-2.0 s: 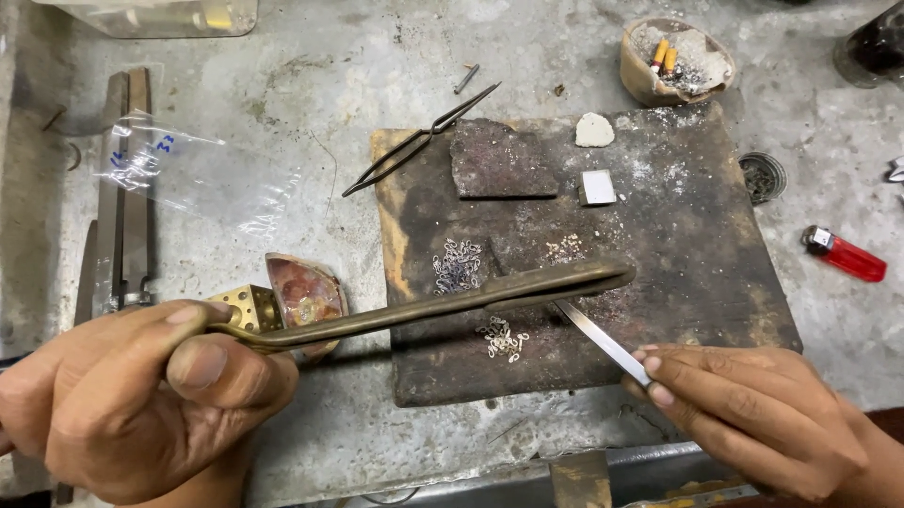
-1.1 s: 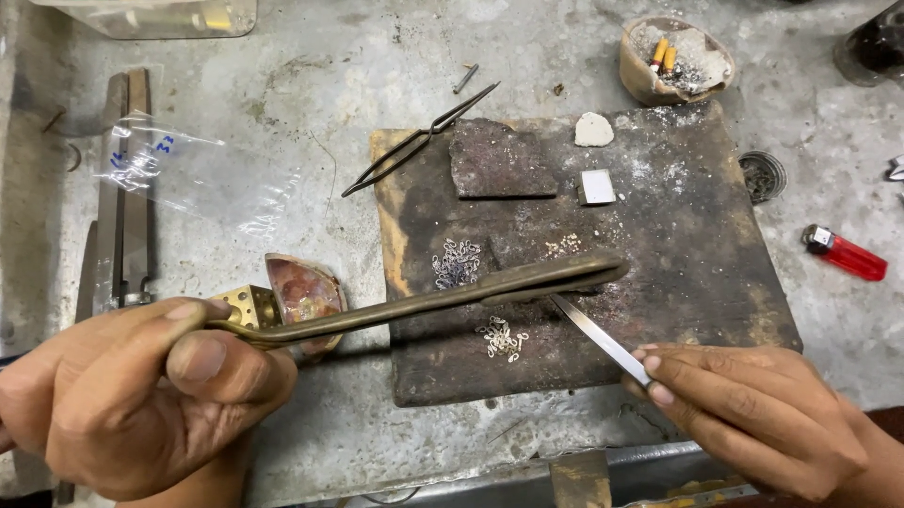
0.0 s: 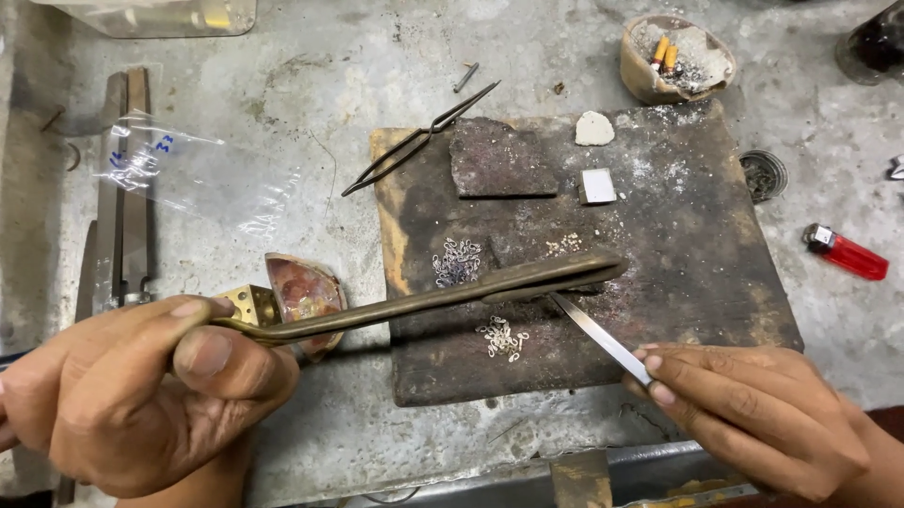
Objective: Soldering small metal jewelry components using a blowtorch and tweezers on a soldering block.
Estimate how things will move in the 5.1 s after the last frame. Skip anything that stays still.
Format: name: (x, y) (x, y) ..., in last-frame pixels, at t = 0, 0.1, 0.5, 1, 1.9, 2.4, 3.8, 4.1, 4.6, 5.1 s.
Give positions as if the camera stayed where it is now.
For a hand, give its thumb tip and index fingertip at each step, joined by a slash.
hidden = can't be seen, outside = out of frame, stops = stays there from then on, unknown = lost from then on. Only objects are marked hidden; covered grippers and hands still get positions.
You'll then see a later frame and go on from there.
brass blowtorch: (381, 310) (381, 311) (380, 314) (382, 315) (274, 225) (203, 238) (227, 247) (274, 266) (357, 282) (369, 297)
long steel tweezers: (633, 365) (634, 365) (633, 367) (634, 368) (638, 373) (639, 379) (698, 319) (760, 281) (739, 265) (730, 272)
left hand: (184, 342)/(176, 313) (187, 341)/(178, 315) (186, 346)/(177, 316) (177, 344)/(172, 318) outside/(98, 327) outside/(53, 308) outside/(65, 303) (60, 331)/(139, 294) (237, 297)/(226, 302) (208, 296)/(208, 304)
right hand: (677, 429)/(654, 389) (673, 424)/(654, 388) (672, 428)/(653, 390) (676, 425)/(655, 391) (689, 446)/(657, 394) (688, 434)/(658, 395) (665, 331)/(673, 320) (717, 287)/(729, 283) (700, 272)/(713, 262) (708, 277)/(723, 265)

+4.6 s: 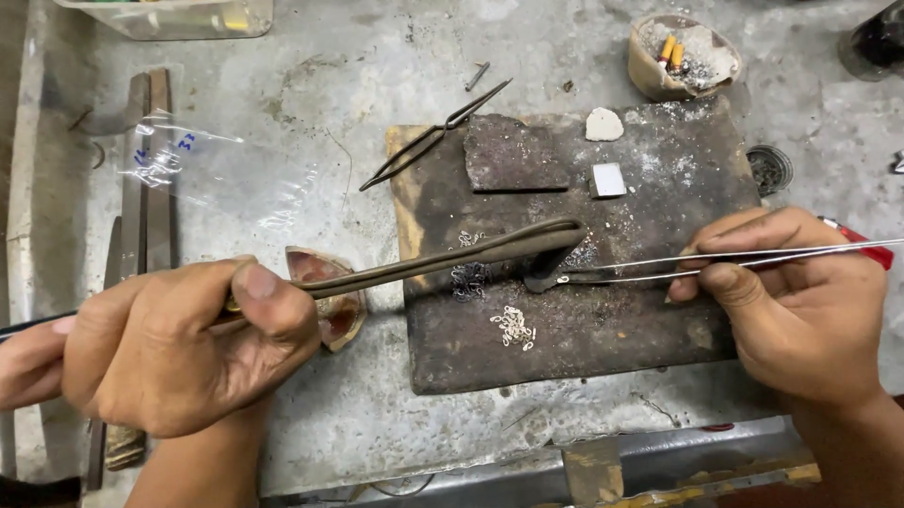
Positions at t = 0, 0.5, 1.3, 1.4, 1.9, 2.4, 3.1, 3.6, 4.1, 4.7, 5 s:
brass blowtorch: (374, 277) (385, 291) (387, 297) (386, 295) (371, 275) (413, 299) (422, 307) (434, 327) (431, 325) (427, 302) (432, 298)
long steel tweezers: (742, 258) (733, 265) (749, 266) (750, 264) (764, 276) (753, 276) (751, 275) (747, 271) (741, 270) (752, 260) (752, 262)
left hand: (264, 290)/(250, 295) (235, 289)/(233, 297) (248, 295)/(240, 305) (245, 291)/(239, 307) (159, 288)/(216, 303) (217, 329)/(213, 300) (236, 335)/(225, 306) (265, 357)/(255, 320) (265, 354)/(250, 317) (232, 341)/(225, 302) (251, 334)/(233, 301)
right hand: (704, 265)/(717, 255) (712, 270)/(727, 259) (701, 268)/(717, 260) (706, 267)/(725, 258) (753, 282)/(758, 269) (711, 285)/(726, 277) (710, 280)/(724, 272) (709, 279)/(720, 269) (704, 274)/(715, 268) (730, 263)/(744, 262) (724, 262)/(739, 260)

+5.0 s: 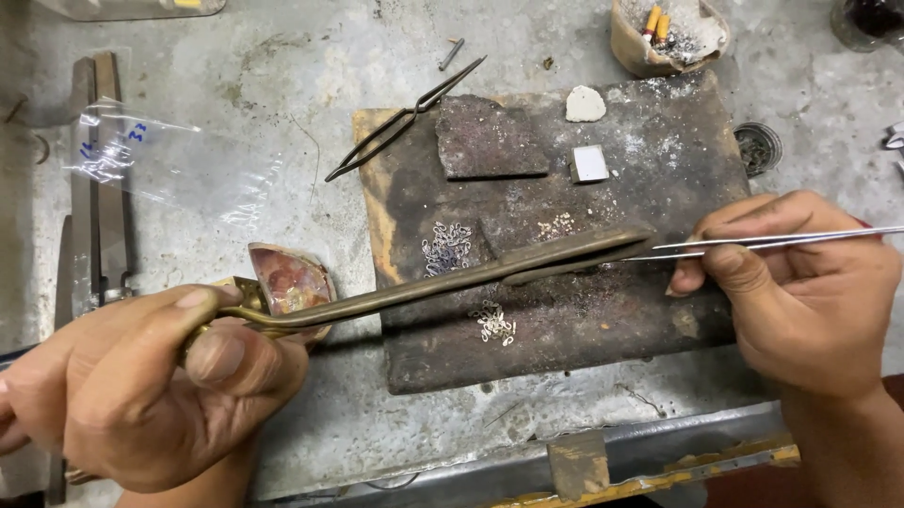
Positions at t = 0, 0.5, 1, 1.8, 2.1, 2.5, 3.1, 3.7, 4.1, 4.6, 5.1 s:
brass blowtorch: (403, 292) (405, 286) (387, 294) (375, 270) (393, 282) (421, 288) (415, 287) (418, 291) (408, 286) stops
long steel tweezers: (742, 244) (748, 238) (773, 252) (767, 264) (761, 238) (752, 229) (747, 238) (749, 232) (760, 223) (755, 219) (754, 218)
left hand: (197, 340)/(179, 303) (212, 322)/(192, 294) (155, 344)/(155, 301) (132, 316)/(144, 281) (165, 325)/(173, 289) (229, 324)/(215, 294) (217, 324)/(203, 294) (218, 334)/(202, 303) (172, 348)/(166, 312) (188, 332)/(188, 293) (188, 331)/(186, 289)
right hand: (712, 245)/(728, 242) (719, 241)/(730, 238) (769, 259)/(768, 245) (736, 275)/(744, 260) (744, 242)/(747, 240) (735, 233)/(746, 229) (727, 246)/(732, 235) (733, 235)/(739, 230) (735, 211)/(734, 227) (725, 209)/(727, 225) (722, 209)/(723, 224)

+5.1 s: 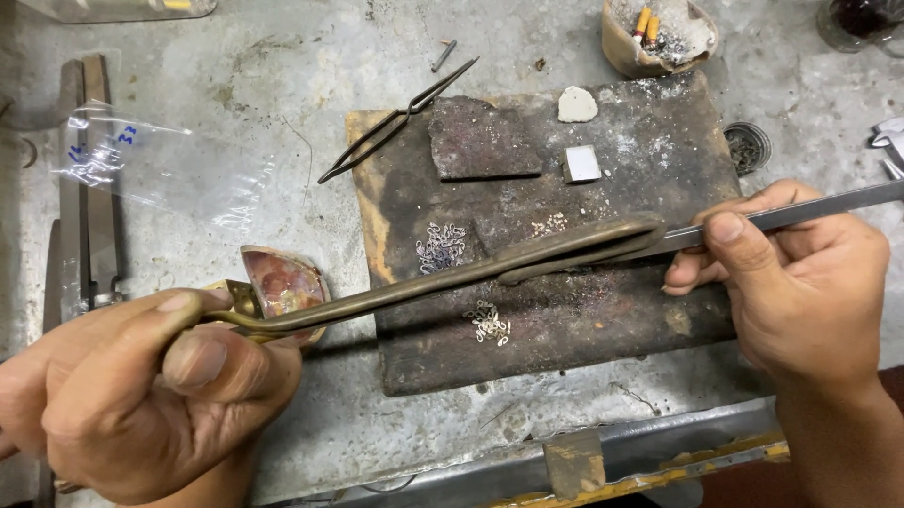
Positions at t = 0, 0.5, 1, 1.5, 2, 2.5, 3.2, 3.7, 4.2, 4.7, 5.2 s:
brass blowtorch: (400, 291) (400, 287) (342, 273) (344, 265) (346, 265) (360, 267) (392, 295) (403, 304) (403, 307) (397, 297) (384, 289)
long steel tweezers: (746, 224) (747, 225) (787, 153) (773, 161) (776, 160) (784, 193) (736, 226) stops
left hand: (172, 348)/(171, 303) (172, 342)/(168, 301) (83, 308)/(149, 318) (82, 299)/(151, 312) (96, 295)/(159, 312) (121, 293)/(178, 320) (178, 345)/(173, 308) (180, 361)/(176, 311) (177, 358)/(164, 321) (173, 349)/(157, 322) (159, 346)/(151, 311)
right hand: (714, 215)/(715, 230) (714, 215)/(719, 230) (732, 143)/(729, 159) (717, 151)/(722, 165) (716, 153)/(730, 161) (742, 183)/(746, 198) (701, 223)/(706, 229) (702, 218)/(710, 228) stops

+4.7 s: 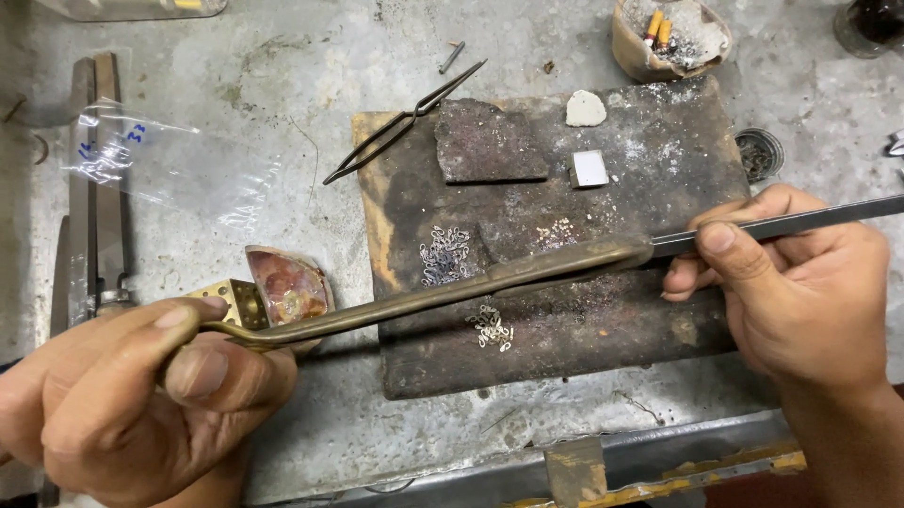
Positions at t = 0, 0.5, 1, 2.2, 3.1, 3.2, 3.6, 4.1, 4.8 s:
brass blowtorch: (398, 305) (386, 296) (354, 276) (372, 302) (360, 298) (360, 297) (362, 297) (364, 293) (372, 302)
long steel tweezers: (746, 233) (748, 230) (758, 319) (624, 359) stops
left hand: (172, 355)/(158, 327) (157, 353)/(152, 315) (117, 311)/(132, 306) (147, 339)/(136, 312) (113, 331)/(125, 309) (116, 328)/(128, 308) (123, 331)/(128, 305) (127, 326)/(130, 307) (131, 340)/(129, 313)
right hand: (708, 227)/(712, 238) (708, 225)/(712, 236) (717, 324)/(724, 313) (642, 398)/(648, 377) (640, 393)/(650, 385) (641, 394)/(647, 385) (641, 398)/(652, 389) (639, 394)/(648, 388) (646, 398)/(651, 391)

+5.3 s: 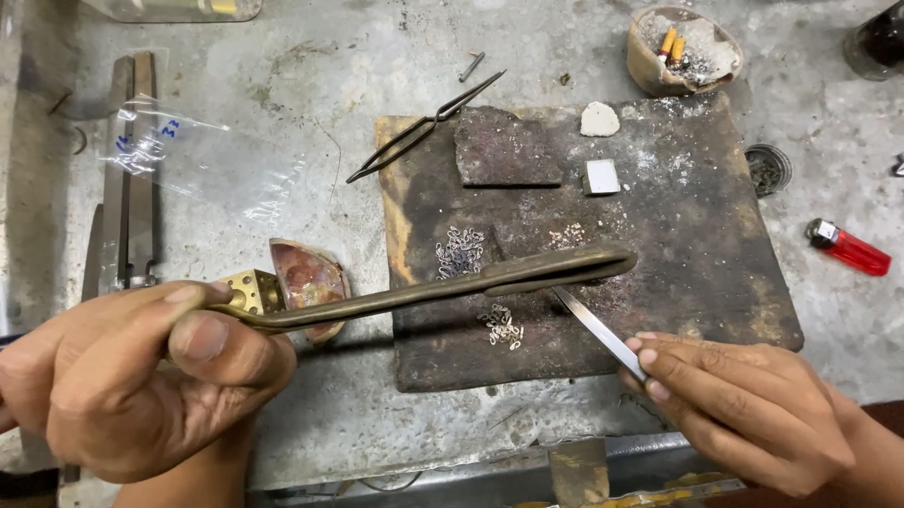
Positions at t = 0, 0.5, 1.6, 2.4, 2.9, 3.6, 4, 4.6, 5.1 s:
brass blowtorch: (393, 298) (390, 297) (389, 297) (390, 306) (389, 298) (383, 291) (331, 235) (261, 239) (139, 295)
long steel tweezers: (633, 363) (632, 361) (632, 363) (634, 366) (633, 363) (634, 364) (635, 363) (638, 375) (600, 438)
left hand: (173, 322)/(177, 298) (177, 320)/(176, 297) (181, 313)/(176, 296) (180, 318)/(174, 306) (173, 314)/(172, 300) (166, 299)/(187, 306) (70, 290)/(113, 283) (26, 288)/(106, 303) outside/(6, 313)
right hand: (648, 402)/(655, 393) (649, 400)/(654, 391) (649, 404)/(653, 392) (648, 401)/(658, 397) (652, 402)/(658, 393) (651, 405)/(656, 392) (652, 405)/(660, 393) (681, 428)/(661, 392) (596, 448)/(609, 433)

